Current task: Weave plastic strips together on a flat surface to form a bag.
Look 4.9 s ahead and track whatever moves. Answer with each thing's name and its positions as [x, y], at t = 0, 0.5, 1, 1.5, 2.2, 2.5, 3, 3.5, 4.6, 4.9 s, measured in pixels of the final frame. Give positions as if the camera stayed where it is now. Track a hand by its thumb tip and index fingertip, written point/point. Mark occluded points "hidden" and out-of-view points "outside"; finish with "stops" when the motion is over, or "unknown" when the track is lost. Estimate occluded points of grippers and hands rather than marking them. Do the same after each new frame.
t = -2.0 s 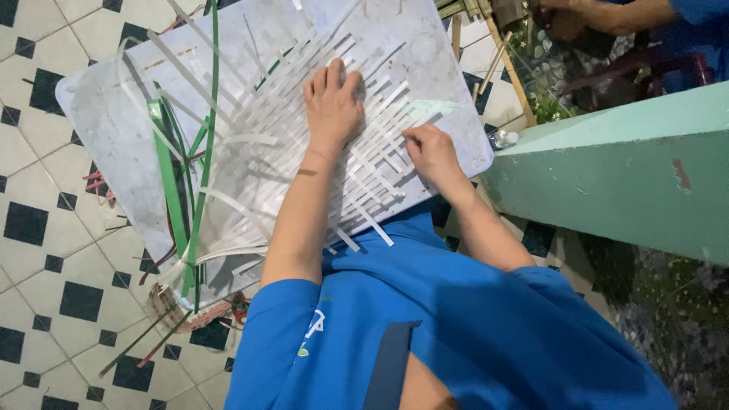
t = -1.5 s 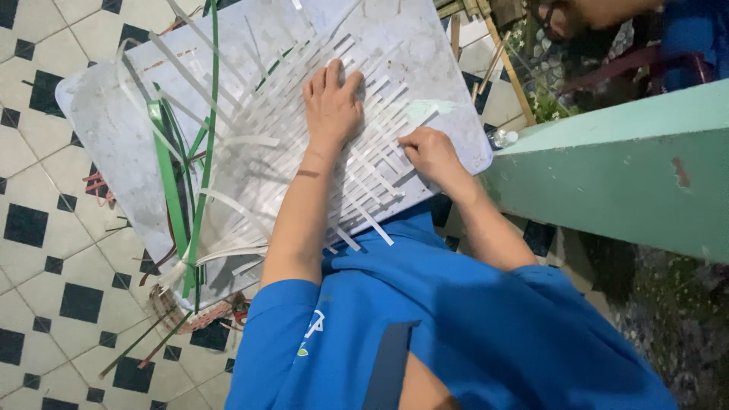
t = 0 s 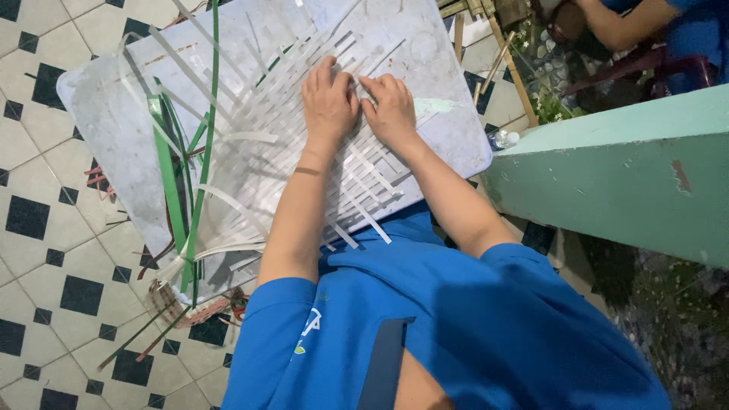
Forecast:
left hand: [349, 91]/[346, 85] [346, 80]/[347, 86] [350, 98]/[352, 83] [349, 96]/[352, 72] [349, 97]/[353, 78] [346, 94]/[348, 79] [343, 87]/[345, 82] [349, 78]/[348, 83] [356, 71]/[353, 68] [352, 75]/[354, 78]

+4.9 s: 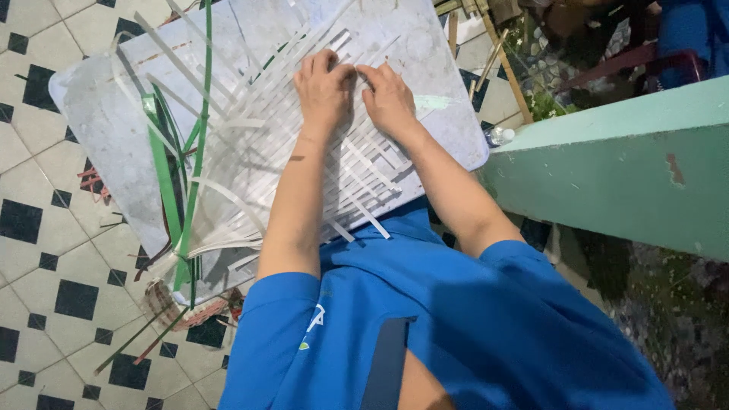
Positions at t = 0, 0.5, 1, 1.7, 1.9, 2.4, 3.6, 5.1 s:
woven white plastic strip panel: [294, 151] [297, 156] [297, 154] [300, 165] [303, 165] [301, 162] [291, 158] [297, 154]
left hand: [350, 72]/[353, 74] [348, 80]/[355, 81] [345, 84]/[356, 83] [349, 72]/[357, 73] [346, 63]/[358, 72] [348, 79]/[361, 73] [341, 94]/[345, 71] [343, 83]/[347, 72]
right hand: [366, 91]/[358, 66] [367, 97]/[360, 79] [368, 96]/[356, 84] [371, 100]/[369, 101] [374, 103]/[374, 105] [373, 101]/[374, 101] [364, 95]/[355, 94] [397, 82]/[390, 78]

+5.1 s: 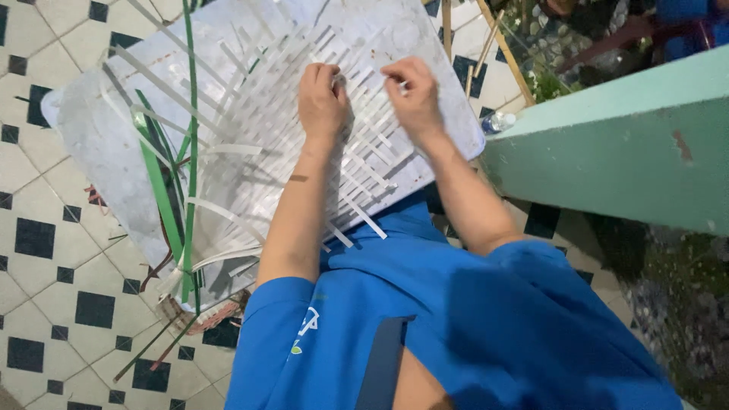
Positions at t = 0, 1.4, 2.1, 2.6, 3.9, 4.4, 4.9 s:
single white plastic strip: [403, 87] [419, 140] [415, 138] [412, 135] stops
right hand: [388, 80]/[381, 76] [425, 141]/[418, 135] [421, 135]/[417, 140] [413, 136]/[406, 129] stops

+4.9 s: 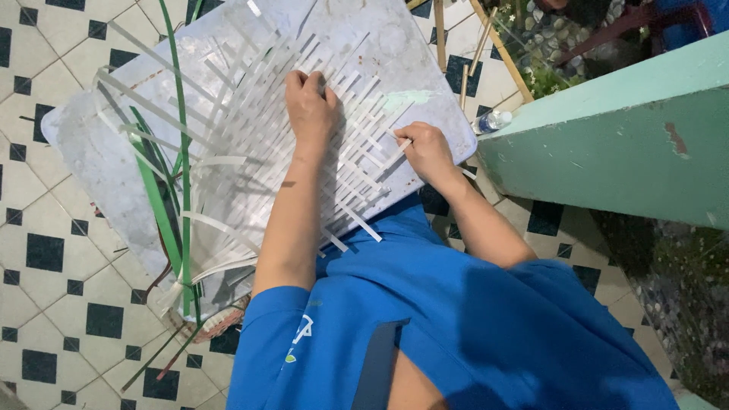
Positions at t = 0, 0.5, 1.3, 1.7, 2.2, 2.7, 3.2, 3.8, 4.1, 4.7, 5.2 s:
woven white plastic strip panel: [285, 166] [286, 164] [288, 165] [287, 167] [287, 169] [286, 169] [287, 173] [285, 177] [289, 180] [296, 175] [299, 172]
single white plastic strip: [399, 138] [398, 136] [400, 136] [394, 134] [393, 135] [392, 137] [414, 153] hidden hidden hidden hidden
left hand: [320, 89]/[320, 80] [322, 86]/[320, 78] [324, 85]/[324, 84] [322, 89]/[321, 82] [319, 97]/[326, 88] [323, 94]/[318, 77] [321, 94]/[317, 80] [307, 94]/[307, 88] [308, 92]/[310, 85] [324, 69]/[328, 75] [331, 71]/[333, 69]
right hand: [400, 139]/[394, 134] [401, 138]/[395, 133] [402, 138]/[398, 133] [395, 137]/[388, 132] [394, 138]/[389, 131] [392, 139]/[387, 134] [421, 149]/[410, 124] [334, 100]/[324, 99] [342, 106]/[326, 94] [352, 105]/[336, 99] [355, 105]/[357, 109]

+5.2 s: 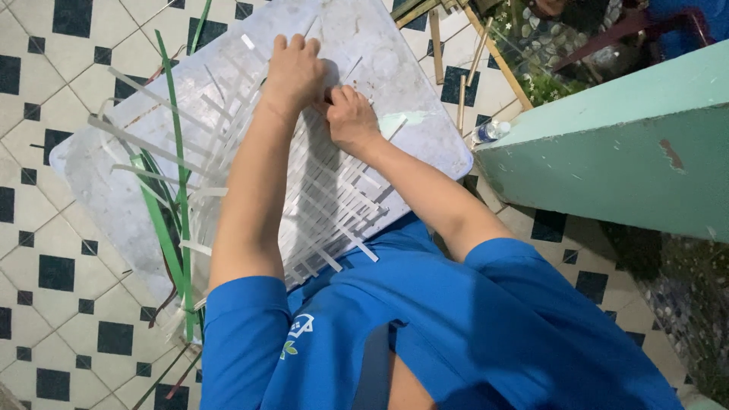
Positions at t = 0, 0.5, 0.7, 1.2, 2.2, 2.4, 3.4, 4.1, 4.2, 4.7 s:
woven white plastic strip panel: [285, 180] [284, 174] [286, 172] [289, 175] [286, 174] [286, 174] [269, 182] [269, 187] stops
left hand: [313, 80]/[315, 78] [308, 81]/[304, 83] [300, 70]/[305, 79] [316, 79]/[314, 78] [317, 76]/[312, 77] [316, 75]/[311, 77] [292, 110]/[287, 106] [298, 115]/[294, 106] stops
right hand: [338, 112]/[339, 117] [341, 112]/[338, 114] [339, 105]/[338, 111] [341, 107]/[338, 114] [336, 104]/[331, 102] [342, 105]/[332, 109] [317, 109]/[305, 102] [314, 96]/[308, 90] stops

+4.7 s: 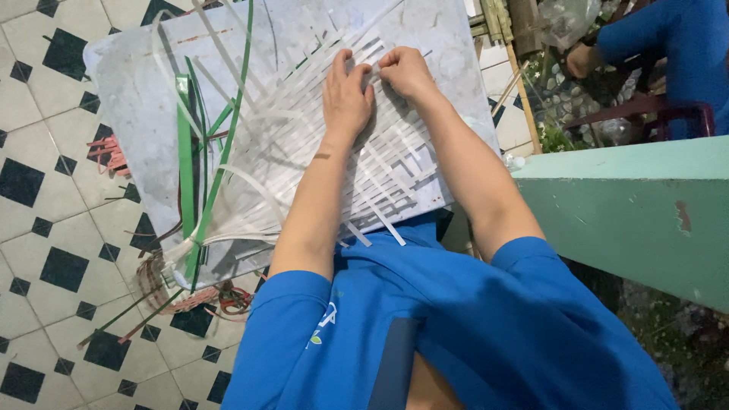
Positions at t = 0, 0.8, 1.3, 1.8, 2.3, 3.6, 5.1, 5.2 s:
single white plastic strip: hidden [419, 129] [435, 148] [428, 142] [428, 143] [426, 143] [425, 129] [427, 125]
right hand: [387, 73]/[382, 68] [421, 136]/[422, 129] [441, 159]/[436, 142] [437, 151]/[428, 139] [436, 151]/[427, 140] [435, 149]/[426, 141] [431, 137]/[424, 128] [432, 137]/[426, 119]

